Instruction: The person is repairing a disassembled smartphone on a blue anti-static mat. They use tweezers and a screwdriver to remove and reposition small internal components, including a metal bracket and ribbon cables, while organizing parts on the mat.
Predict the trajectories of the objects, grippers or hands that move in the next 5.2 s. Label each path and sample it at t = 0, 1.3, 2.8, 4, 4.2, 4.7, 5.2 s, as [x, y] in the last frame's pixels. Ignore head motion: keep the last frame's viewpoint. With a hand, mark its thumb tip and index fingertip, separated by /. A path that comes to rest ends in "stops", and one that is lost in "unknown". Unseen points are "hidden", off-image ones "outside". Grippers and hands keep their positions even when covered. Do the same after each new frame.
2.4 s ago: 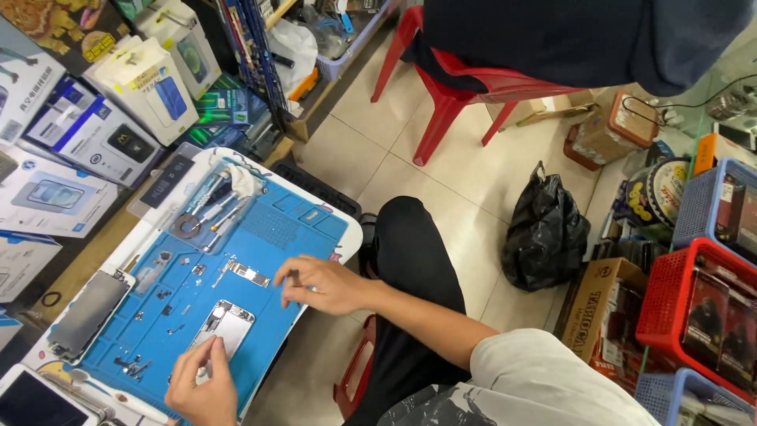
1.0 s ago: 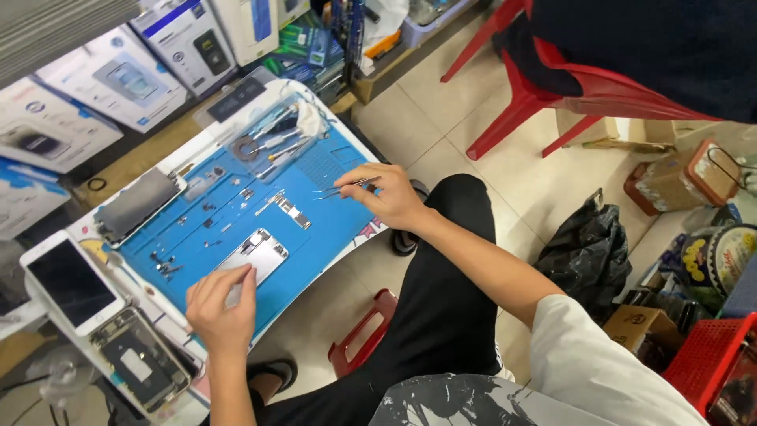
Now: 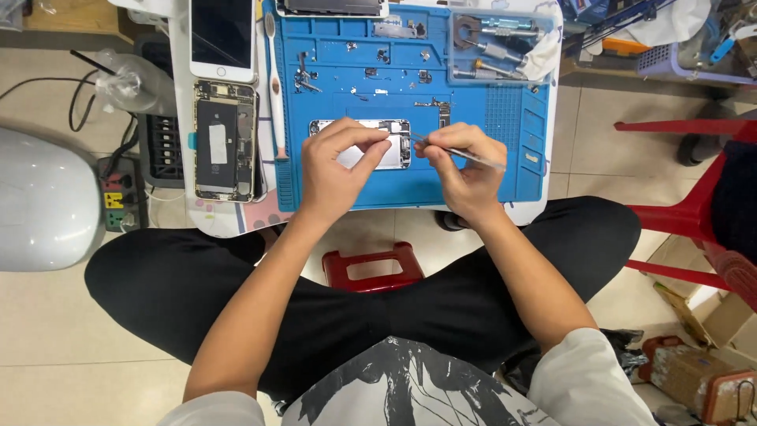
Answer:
metal tweezers: [459, 153] [458, 117] [405, 119] [401, 121] [413, 113] [446, 177] [436, 175]
left hand: [385, 140]/[392, 135] [395, 162]/[386, 154] [397, 168]/[384, 134] [397, 169]/[386, 134] [396, 168]/[385, 133] [389, 167]/[385, 137] [384, 161]/[385, 135]
right hand: [424, 142]/[428, 143] [431, 124]/[432, 128] [403, 127]/[401, 128] [403, 127]/[402, 127] [416, 120]/[417, 120] [477, 196]/[467, 179] [511, 82]/[505, 79]

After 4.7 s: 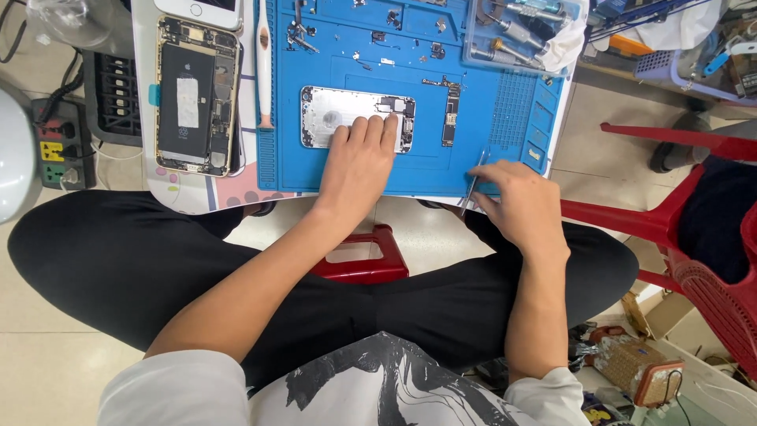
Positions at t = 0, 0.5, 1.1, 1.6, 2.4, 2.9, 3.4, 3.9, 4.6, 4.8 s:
silver precision screwdriver: [519, 32] [519, 32] [542, 27] [464, 92] [424, 98] [418, 99] hidden hidden hidden hidden
right hand: [482, 194]/[474, 175] [538, 74]/[531, 71] [543, 33]/[555, 23] [439, 96]/[455, 93] [406, 101]/[410, 99] [400, 99]/[405, 100] [385, 92]/[406, 98] [410, 88]/[396, 74] [412, 90]/[403, 70] [410, 84]/[407, 82]

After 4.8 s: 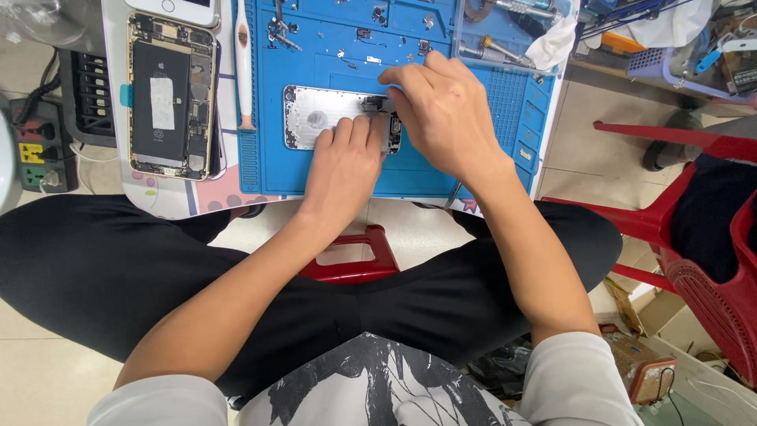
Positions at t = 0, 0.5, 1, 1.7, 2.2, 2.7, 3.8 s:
silver precision screwdriver: hidden hidden hidden [554, 13] [524, 22] [515, 18] [515, 18]
left hand: [380, 150]/[377, 118] [381, 153]/[378, 120] [383, 158]/[378, 118] [376, 153]/[358, 110] [377, 149]/[358, 116] [378, 148]/[362, 107] [338, 145]/[358, 146]
right hand: [397, 84]/[392, 82] [394, 84]/[385, 63] [404, 80]/[389, 65] [582, 16]/[570, 18] [540, 32]/[534, 18] [429, 99]/[432, 80] [435, 119]/[434, 115]

